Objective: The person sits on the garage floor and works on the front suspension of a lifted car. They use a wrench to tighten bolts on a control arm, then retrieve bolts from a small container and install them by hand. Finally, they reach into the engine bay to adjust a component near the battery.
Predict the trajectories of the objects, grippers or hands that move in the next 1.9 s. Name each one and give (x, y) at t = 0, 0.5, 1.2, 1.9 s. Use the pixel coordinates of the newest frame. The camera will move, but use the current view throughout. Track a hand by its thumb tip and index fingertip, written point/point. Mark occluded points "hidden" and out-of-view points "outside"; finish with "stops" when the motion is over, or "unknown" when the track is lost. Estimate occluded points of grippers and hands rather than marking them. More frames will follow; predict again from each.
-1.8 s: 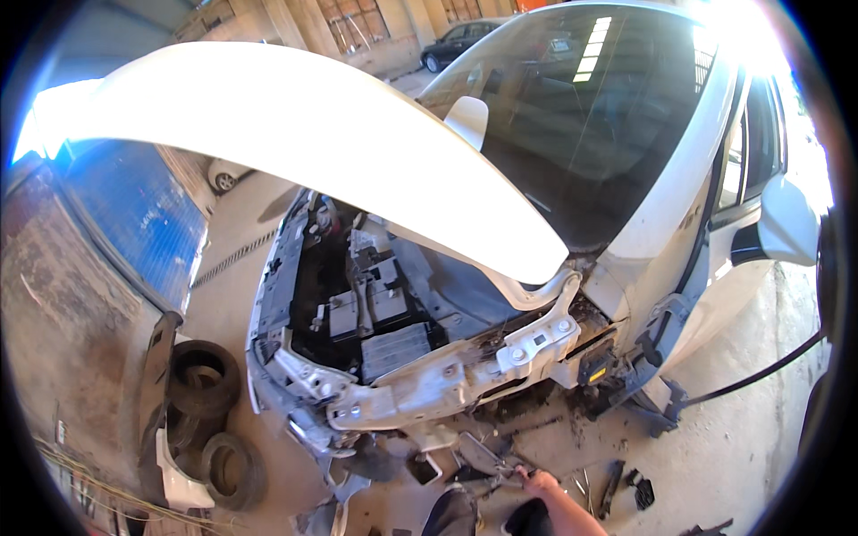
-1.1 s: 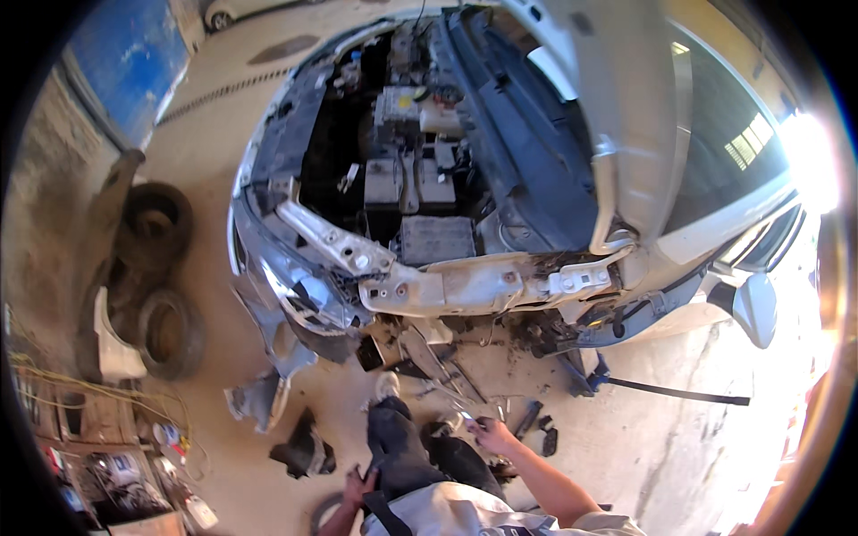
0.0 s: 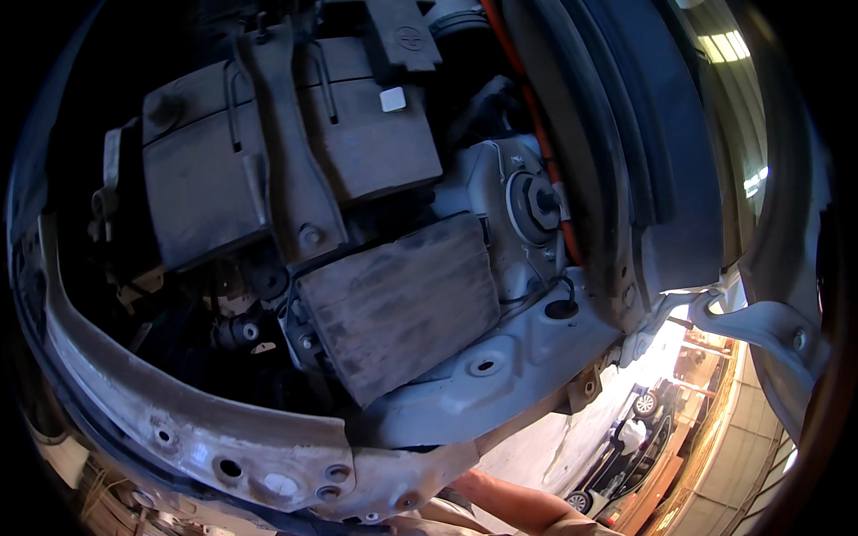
silver combination wrench: hidden hidden (378, 478) (576, 406)
left hand: (363, 480)/(352, 470) (342, 485)/(333, 478) (363, 489)/(356, 480) (431, 438)/(466, 392)
right hand: (411, 458)/(398, 449) (398, 452)/(389, 442) (391, 484)/(393, 468) (555, 430)/(555, 425)

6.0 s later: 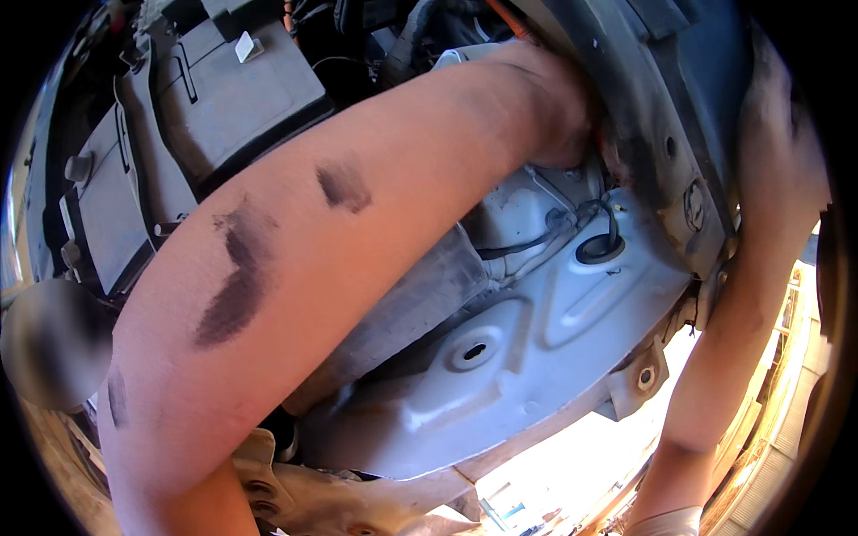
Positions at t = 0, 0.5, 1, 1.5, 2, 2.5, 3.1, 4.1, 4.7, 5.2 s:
left hand: (577, 131)/(578, 114) (561, 96)/(572, 83) (471, 42)/(485, 26) (522, 75)/(536, 54) (535, 83)/(547, 55) (562, 87)/(569, 57) (527, 71)/(539, 47) (426, 78)/(443, 62) (215, 505)/(178, 433) (205, 500)/(190, 453)

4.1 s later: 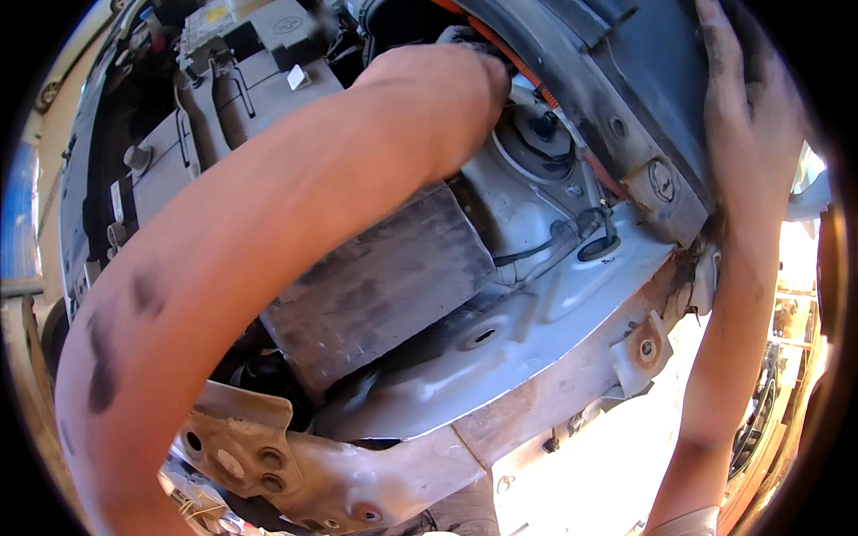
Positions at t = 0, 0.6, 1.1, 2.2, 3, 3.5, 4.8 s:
left hand: (449, 117)/(464, 103) (222, 483)/(199, 409) (211, 483)/(205, 437) (196, 466)/(182, 409) (174, 445)/(165, 385) (168, 445)/(157, 376) (153, 417)/(131, 356)

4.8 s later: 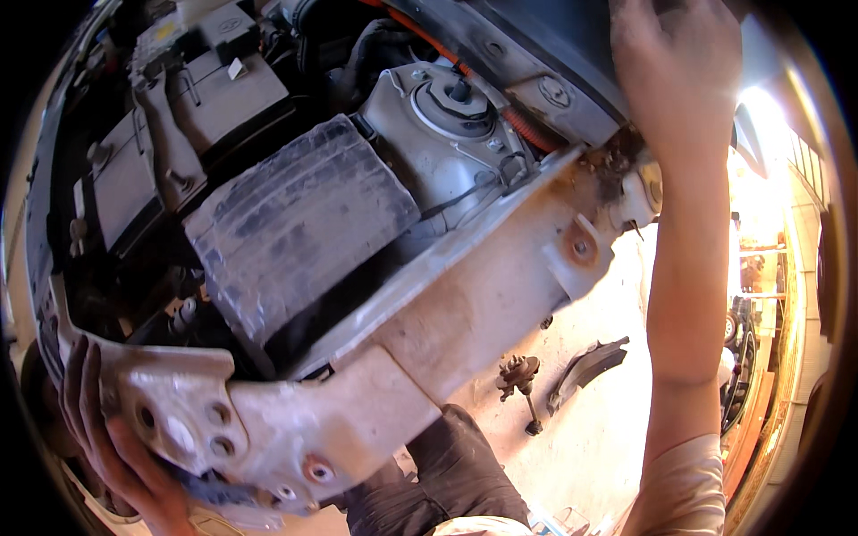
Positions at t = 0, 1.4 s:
right hand: outside (397, 410)/(401, 408)

